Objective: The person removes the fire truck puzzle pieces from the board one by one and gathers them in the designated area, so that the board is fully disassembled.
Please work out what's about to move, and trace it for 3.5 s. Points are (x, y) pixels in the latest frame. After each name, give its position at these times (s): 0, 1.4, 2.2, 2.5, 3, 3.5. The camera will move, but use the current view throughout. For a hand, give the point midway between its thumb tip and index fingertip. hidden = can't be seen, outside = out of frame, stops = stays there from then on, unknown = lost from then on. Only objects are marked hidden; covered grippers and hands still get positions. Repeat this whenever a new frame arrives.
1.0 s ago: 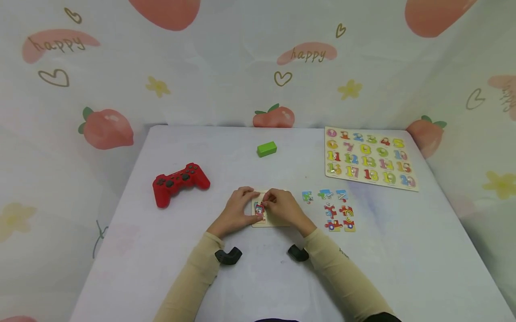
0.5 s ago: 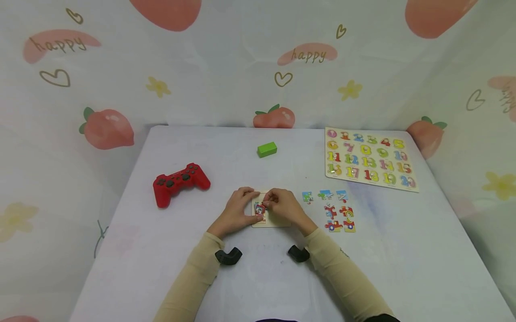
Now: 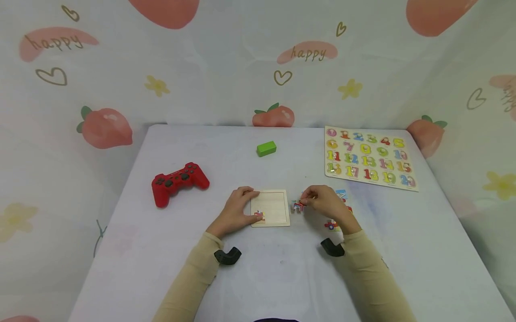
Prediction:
red and white fire truck cab puzzle piece: (297, 207) (311, 211) (311, 211) (311, 211) (311, 211) hidden
red and yellow corner puzzle piece: (259, 216) (259, 216) (259, 216) (260, 216) (260, 217) (297, 216)
right hand: (300, 202) (312, 212) (265, 219) (259, 220) (260, 214) (299, 213)

